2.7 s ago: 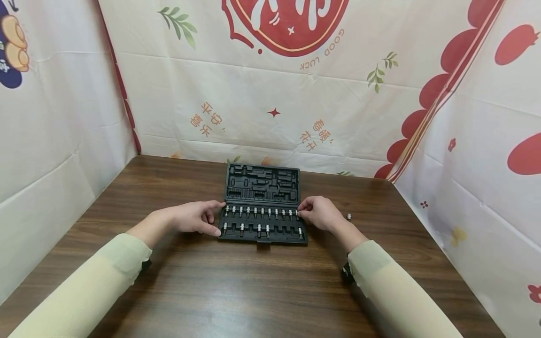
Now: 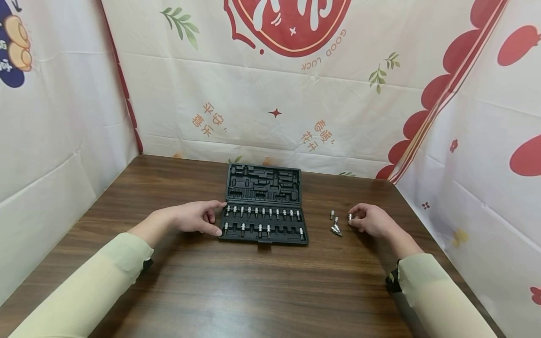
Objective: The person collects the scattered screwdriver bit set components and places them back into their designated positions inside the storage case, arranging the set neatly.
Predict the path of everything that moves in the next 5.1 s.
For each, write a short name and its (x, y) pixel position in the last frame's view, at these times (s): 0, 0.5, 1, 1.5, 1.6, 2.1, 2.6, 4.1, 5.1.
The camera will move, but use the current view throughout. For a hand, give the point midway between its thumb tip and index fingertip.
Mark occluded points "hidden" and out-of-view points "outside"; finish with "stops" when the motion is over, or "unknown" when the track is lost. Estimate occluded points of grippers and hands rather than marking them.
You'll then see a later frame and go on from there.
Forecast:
silver screwdriver bit socket: (350, 218) (353, 216) (351, 209) (338, 199) (333, 200) (314, 201) (294, 201) (248, 212) (235, 225)
right hand: (358, 219) (360, 219) (359, 209) (345, 200) (341, 201) (322, 202) (302, 204) (256, 214) (245, 225)

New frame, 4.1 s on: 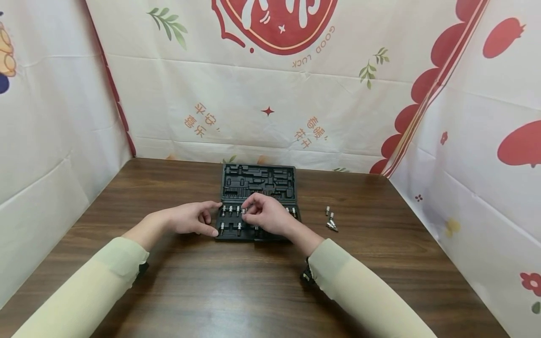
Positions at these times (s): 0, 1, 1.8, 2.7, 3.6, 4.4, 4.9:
silver screwdriver bit socket: (243, 211) (230, 225) (230, 225) (230, 226) hidden hidden hidden
right hand: (251, 213) (241, 224) stops

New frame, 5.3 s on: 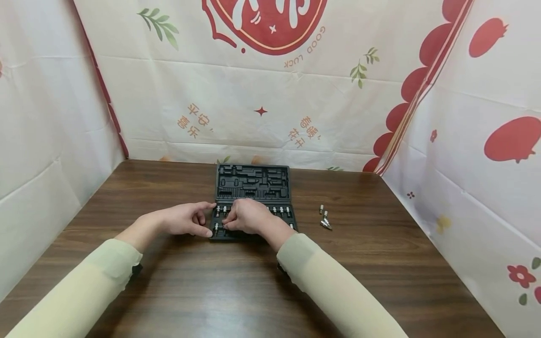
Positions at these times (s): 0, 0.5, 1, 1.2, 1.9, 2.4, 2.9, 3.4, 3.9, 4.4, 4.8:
right hand: (232, 227) (233, 228) (232, 228) (232, 228) (233, 221) (235, 221) (234, 220) (236, 217) (258, 211) (295, 206) (326, 206)

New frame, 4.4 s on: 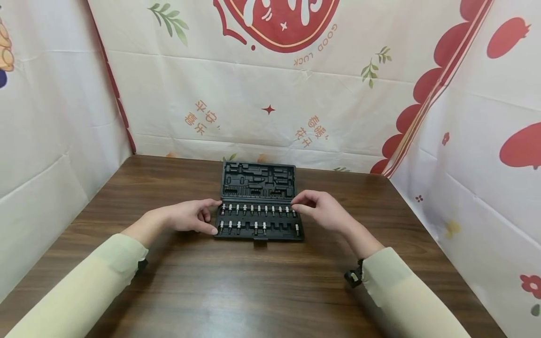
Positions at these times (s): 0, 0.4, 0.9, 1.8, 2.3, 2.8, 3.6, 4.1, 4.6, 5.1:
silver screwdriver bit socket: (328, 209) (328, 209) (328, 209) (327, 208) (328, 197) (322, 195) (292, 196) (268, 206) (249, 222) (246, 225)
right hand: (302, 206) (333, 208) (345, 210) (334, 209) (334, 197) (328, 197) (300, 199) (276, 209) (257, 225) (254, 226)

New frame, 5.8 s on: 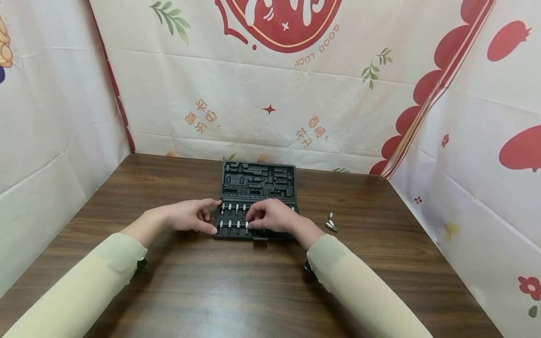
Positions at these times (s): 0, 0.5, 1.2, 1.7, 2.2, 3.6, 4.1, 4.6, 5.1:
right hand: (256, 225) (256, 224) (257, 227) (257, 226) (257, 225) (258, 224) (266, 220) (301, 216) (339, 222)

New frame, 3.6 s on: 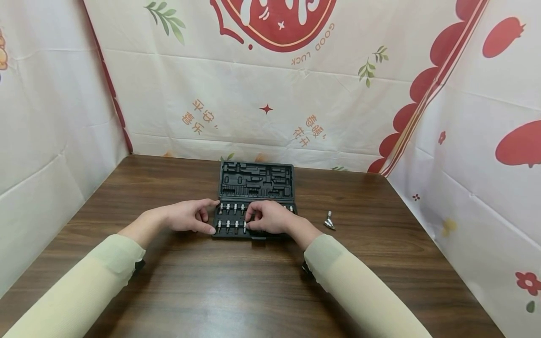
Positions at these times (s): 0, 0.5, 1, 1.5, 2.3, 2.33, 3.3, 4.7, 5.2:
silver screwdriver bit socket: (329, 214) (329, 214) hidden hidden (330, 213) (330, 213) (326, 206) (309, 193) (296, 198)
right hand: (256, 224) (264, 220) (299, 215) (337, 220) (340, 213) (339, 213) (334, 210) (317, 195) (304, 200)

